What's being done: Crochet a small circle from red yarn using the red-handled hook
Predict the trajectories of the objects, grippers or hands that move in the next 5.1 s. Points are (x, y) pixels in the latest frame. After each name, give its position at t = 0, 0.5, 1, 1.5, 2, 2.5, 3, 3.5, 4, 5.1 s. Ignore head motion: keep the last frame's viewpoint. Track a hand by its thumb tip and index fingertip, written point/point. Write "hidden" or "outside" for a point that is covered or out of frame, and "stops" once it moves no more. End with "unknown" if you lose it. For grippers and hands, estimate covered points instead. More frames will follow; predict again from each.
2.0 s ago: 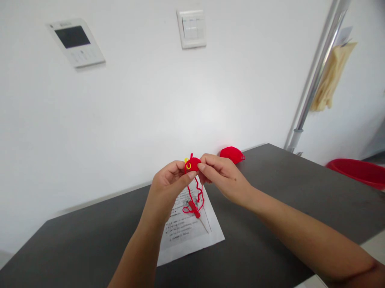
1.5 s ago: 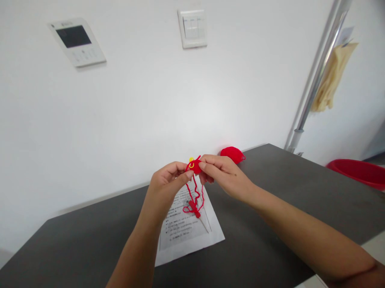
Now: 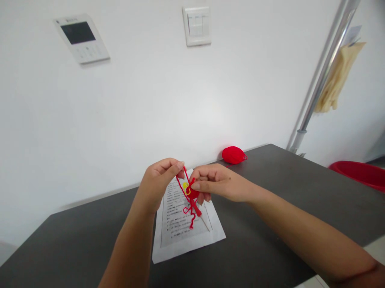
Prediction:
small red crocheted circle: (193, 190) (195, 170) (196, 173) (197, 173) (194, 176) (194, 170) (197, 172) (197, 174) (198, 173) (197, 170)
yellow stitch marker: (186, 188) (191, 166) (194, 169) (194, 169) (196, 171) (199, 167) (200, 167) (201, 169) (201, 168) (198, 163)
left hand: (185, 163)/(181, 175) (184, 161)/(185, 169) (193, 172)/(192, 174) (200, 174)/(196, 171) (195, 174)/(193, 172) (189, 170)/(195, 171) (195, 171)/(197, 175) (198, 173)/(199, 180) (197, 172)/(200, 175) (195, 170)/(195, 169)
right hand: (187, 186)/(193, 191) (193, 170)/(197, 173) (194, 172)/(195, 170) (196, 167)/(199, 170) (202, 167)/(202, 171) (199, 166)/(204, 173) (201, 164)/(206, 173) (205, 168)/(208, 177) (203, 164)/(208, 174) (199, 171)/(202, 173)

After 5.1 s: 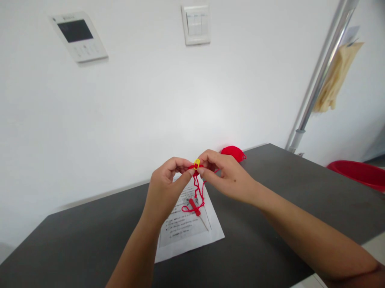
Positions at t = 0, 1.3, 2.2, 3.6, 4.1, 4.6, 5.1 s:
small red crocheted circle: (196, 170) (199, 172) (200, 173) (166, 157) stops
yellow stitch marker: (197, 163) (202, 169) (201, 169) (165, 149) stops
red-handled crochet hook: (199, 214) (199, 214) (199, 214) (199, 214) (199, 214) (199, 214) (207, 218)
left hand: (194, 170)/(193, 168) (195, 172)/(200, 175) (194, 174)/(198, 176) (162, 155)/(162, 155) stops
right hand: (198, 171)/(200, 173) (202, 164)/(206, 172) (201, 164)/(204, 172) unknown

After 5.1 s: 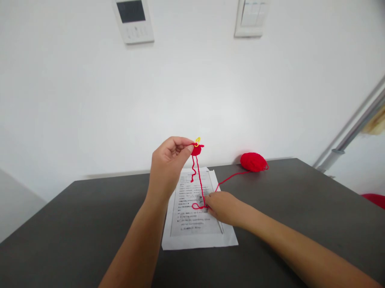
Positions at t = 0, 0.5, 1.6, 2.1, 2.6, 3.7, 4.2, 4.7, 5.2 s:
small red crocheted circle: (196, 150) (199, 153) (218, 167) (218, 165) (221, 162) (222, 163) stops
yellow stitch marker: (198, 141) (201, 145) (221, 160) (222, 164) (225, 161) (226, 164) (227, 166) stops
red-handled crochet hook: (217, 219) (226, 207) (231, 203) stops
left hand: (194, 146)/(193, 144) (197, 149)/(197, 147) (218, 164)/(216, 164) (217, 161)/(213, 160) (220, 160)/(216, 165) (223, 160)/(218, 167) (222, 163)/(219, 168) stops
right hand: (210, 208)/(208, 207) (223, 190)/(223, 193) (221, 160)/(216, 158) (220, 166)/(221, 167) (226, 163)/(225, 162) (226, 161)/(230, 164) stops

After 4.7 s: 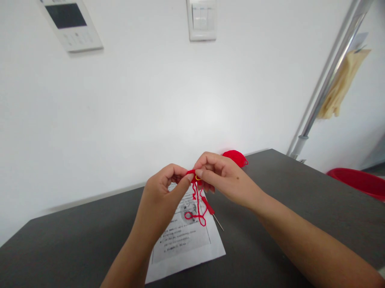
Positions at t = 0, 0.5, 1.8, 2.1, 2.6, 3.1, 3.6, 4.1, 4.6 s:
yellow stitch marker: (198, 178) (199, 179) (201, 181) (202, 181) (202, 184) stops

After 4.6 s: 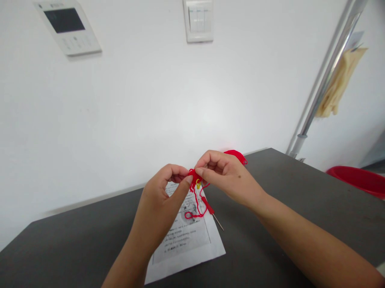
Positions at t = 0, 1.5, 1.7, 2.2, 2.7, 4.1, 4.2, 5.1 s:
yellow stitch marker: (199, 185) (198, 182) (196, 182) (193, 182) (193, 183) hidden hidden (191, 175)

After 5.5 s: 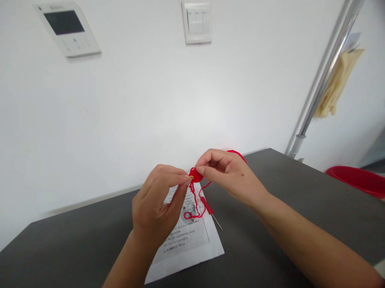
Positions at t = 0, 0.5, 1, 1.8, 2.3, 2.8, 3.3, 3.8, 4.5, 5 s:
small red crocheted circle: (196, 174) (197, 177) (197, 178) (198, 180) (197, 181) (194, 177) (195, 180) (196, 183) (196, 175) (189, 173)
yellow stitch marker: (191, 178) (192, 179) (192, 179) (192, 180) (192, 181) (191, 181) (190, 179) (190, 182) (188, 169) (184, 170)
left hand: (187, 181)/(193, 184) (188, 181)/(196, 186) (188, 183)/(194, 188) (190, 185)/(195, 187) (188, 186)/(194, 188) (185, 179)/(188, 184) (182, 178)/(186, 184) (183, 180)/(187, 185) (185, 175)/(187, 177) (186, 175)/(184, 175)
right hand: (195, 171)/(198, 173) (195, 173)/(196, 175) (196, 173)/(197, 176) (196, 174)/(194, 178) (194, 176)/(195, 181) (196, 174)/(196, 181) (193, 176)/(195, 179) (192, 178)/(196, 180) (191, 171)/(196, 171) (192, 166)/(190, 171)

